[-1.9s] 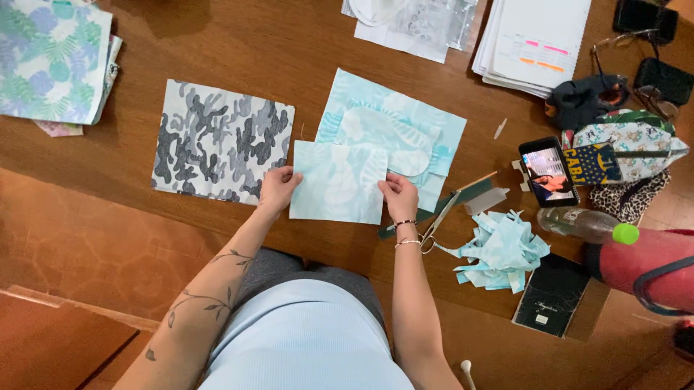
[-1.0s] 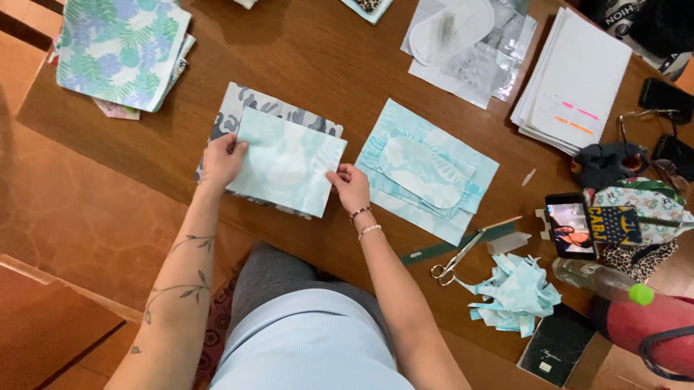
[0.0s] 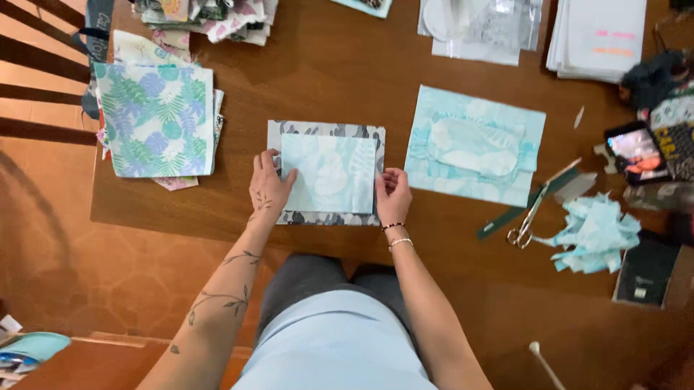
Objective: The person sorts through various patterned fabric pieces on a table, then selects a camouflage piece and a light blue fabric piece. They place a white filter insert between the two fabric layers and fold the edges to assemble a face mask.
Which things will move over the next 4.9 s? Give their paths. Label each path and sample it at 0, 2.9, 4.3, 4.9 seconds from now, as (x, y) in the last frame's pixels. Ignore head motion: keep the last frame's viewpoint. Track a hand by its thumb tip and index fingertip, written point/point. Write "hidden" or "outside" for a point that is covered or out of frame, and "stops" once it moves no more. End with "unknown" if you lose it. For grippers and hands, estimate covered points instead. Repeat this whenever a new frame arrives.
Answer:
light blue fabric rectangle: (327, 173) (345, 180) (345, 180) (343, 189)
left hand: (294, 171)/(275, 154) outside (309, 204)/(312, 170) (309, 209)/(315, 178)
right hand: (378, 175)/(387, 171) (425, 237)/(423, 213) (433, 229)/(425, 215) (361, 178)/(374, 147)

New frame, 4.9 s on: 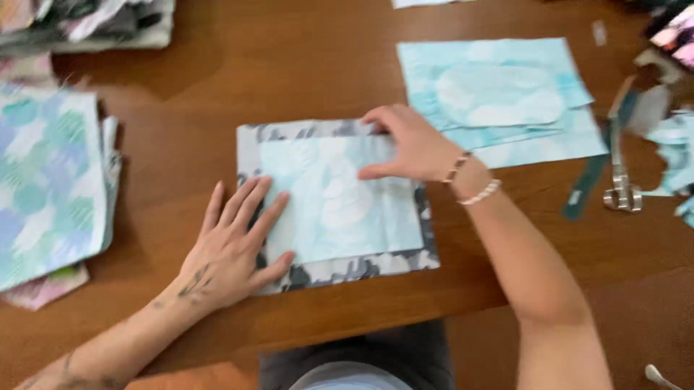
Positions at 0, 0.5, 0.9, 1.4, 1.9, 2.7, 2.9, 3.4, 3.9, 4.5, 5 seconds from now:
light blue fabric rectangle: (340, 198) (352, 196) (380, 210) (506, 76) (591, 19) (528, 102) (495, 87) stops
light blue oval fabric piece: (501, 94) (501, 94) (501, 94) (501, 94) (534, 101) (619, 13) (520, 83) (391, 208) (391, 195) (393, 199) (318, 201)
left hand: (293, 255)/(286, 196) (303, 240)/(293, 194) (377, 171)/(371, 145) (470, 57)/(458, 69) outside/(499, 7) (500, 43)/(499, 40) (502, 0)/(495, 49) (366, 200)/(365, 188) (360, 227)/(358, 181) (283, 116)/(274, 107) (277, 139)/(269, 122)
right hand: (362, 179)/(365, 128) (390, 185)/(380, 149) (422, 176)/(408, 168) (522, 107)/(544, 100) (547, 94)/(551, 93) (665, 56)/(659, 46) (580, 68)/(578, 69) (392, 143)/(387, 137) (381, 139)/(379, 128) (373, 129)/(375, 132) (306, 130)/(309, 133)

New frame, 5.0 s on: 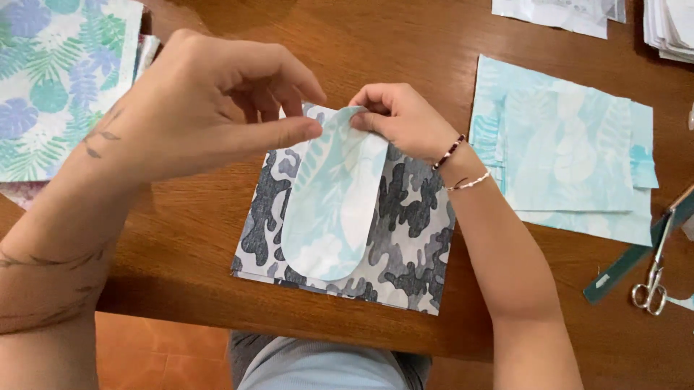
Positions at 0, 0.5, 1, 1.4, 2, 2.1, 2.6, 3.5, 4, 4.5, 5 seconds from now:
light blue fabric rectangle: (569, 152) (569, 152) (569, 152) (569, 152) (569, 152) (569, 152) (569, 152) (569, 152) (569, 152) (609, 157) (675, 146)
gray camouflage fabric: (347, 211) (347, 211) (340, 209) (400, 221) stops
light blue oval fabric piece: (334, 195) (414, 220) (425, 227) (544, 219) (398, 228) (377, 216) (392, 222) stops
left hand: (319, 130)/(316, 107) (305, 165)/(307, 87) (308, 151)/(293, 144) (373, 200)/(403, 170) (346, 228)/(384, 138) (349, 204)/(376, 125) (354, 203)/(365, 155) (379, 257)/(395, 200) (363, 266)/(391, 204) (355, 265)/(382, 201) (463, 203)/(467, 184)
right hand: (347, 118)/(349, 121) (429, 149)/(429, 156) (446, 152)/(440, 152) (568, 137)/(558, 138) (425, 148)/(409, 150) (413, 152)/(404, 156) (407, 152)/(406, 162) (412, 154)/(414, 164) (536, 118)/(538, 106) (513, 199)/(545, 154) (670, 157)/(691, 150)

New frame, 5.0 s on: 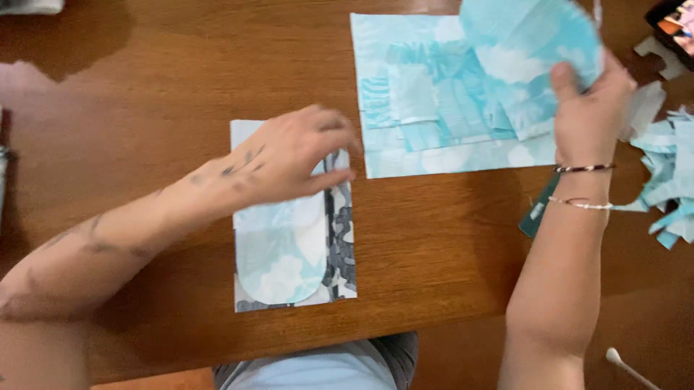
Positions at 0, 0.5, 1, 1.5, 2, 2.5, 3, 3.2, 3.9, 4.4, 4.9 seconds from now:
light blue fabric rectangle: (528, 54) (619, 63) (601, 62) (457, 97) stops
narrow light blue fabric strip: (418, 93) (418, 93) (530, 112) (371, 202) (334, 226) (336, 219) (336, 215) (337, 214) (339, 214) (339, 215) (459, 108)
left hand: (352, 175)/(354, 154) (483, 117)/(485, 96) (501, 115)/(494, 112) (384, 175)/(362, 163) (321, 250)/(313, 249) (331, 297)/(336, 228) (331, 296)/(339, 229) (330, 296)/(343, 235) (332, 294)/(343, 234) (329, 295)/(342, 235) (318, 258)/(325, 235)
right hand: (552, 64)/(569, 50) (686, 56)/outside (682, 50)/outside (393, 168)/(391, 136) (331, 180)/(330, 175) (332, 174)/(332, 165) (336, 161)/(340, 147) (338, 160)/(341, 148) (337, 158)/(340, 149) (340, 155)/(340, 150) (528, 67)/(535, 59)

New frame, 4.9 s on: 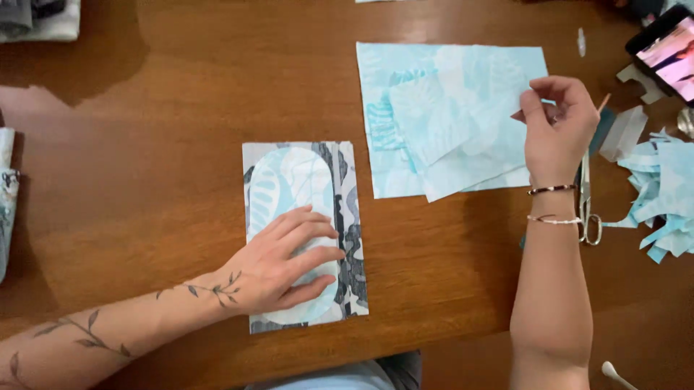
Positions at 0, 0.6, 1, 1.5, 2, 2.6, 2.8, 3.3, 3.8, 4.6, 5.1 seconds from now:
gray camouflage fabric: (305, 235) (305, 235) (305, 235) (305, 235) (305, 235) (305, 235) (305, 235) (305, 235) (305, 235) (260, 217) (242, 216)
light blue oval fabric piece: (292, 233) (292, 233) (294, 245) (356, 227) (484, 89) (561, 55) (506, 104) (469, 116) stops
narrow light blue fabric strip: (466, 132) (466, 132) (466, 132) (466, 132) (466, 132) (450, 128) (454, 127) (466, 124) (459, 118) stops
left hand: (333, 279)/(339, 256) (289, 211)/(281, 163) (283, 211)/(285, 176) (355, 196)/(360, 182) (402, 96)/(405, 102) (450, 62)/(452, 74) (430, 91)/(424, 103) (466, 122)/(460, 96) (429, 123)/(426, 100) (293, 244)/(306, 218) (217, 165)/(229, 155)
right hand: (522, 96)/(528, 90) (475, 109)/(479, 103) (460, 114)/(460, 117) (402, 185)/(397, 165) (558, 88)/(556, 87) (466, 128)/(477, 134) (515, 125)/(536, 95) (463, 134)/(478, 143) (494, 131)/(521, 109) (350, 231)/(341, 219) (338, 234)/(332, 228)

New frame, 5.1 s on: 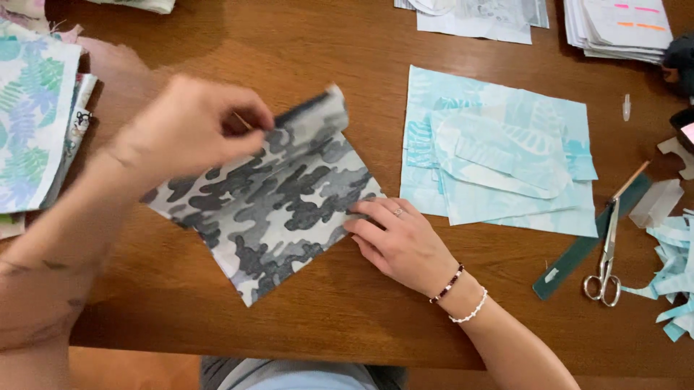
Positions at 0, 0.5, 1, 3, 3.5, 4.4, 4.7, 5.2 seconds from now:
gray camouflage fabric: (271, 195) (265, 194) (268, 202) (241, 189) (307, 226) (293, 208) (309, 204) (304, 213)
left hand: (260, 144)/(271, 138) (224, 116)/(227, 111) (243, 127)/(234, 134) (152, 73)/(150, 59) (316, 194)/(344, 162) (285, 188)/(309, 157) (325, 220)/(334, 157) (313, 249)/(346, 175)
right hand: (354, 234)/(349, 227) (353, 242)/(367, 236) (357, 238)/(363, 195) (423, 215)/(417, 209) (425, 188)/(438, 164) (384, 244)/(399, 253) (383, 232)/(392, 215) (399, 252)/(399, 215)

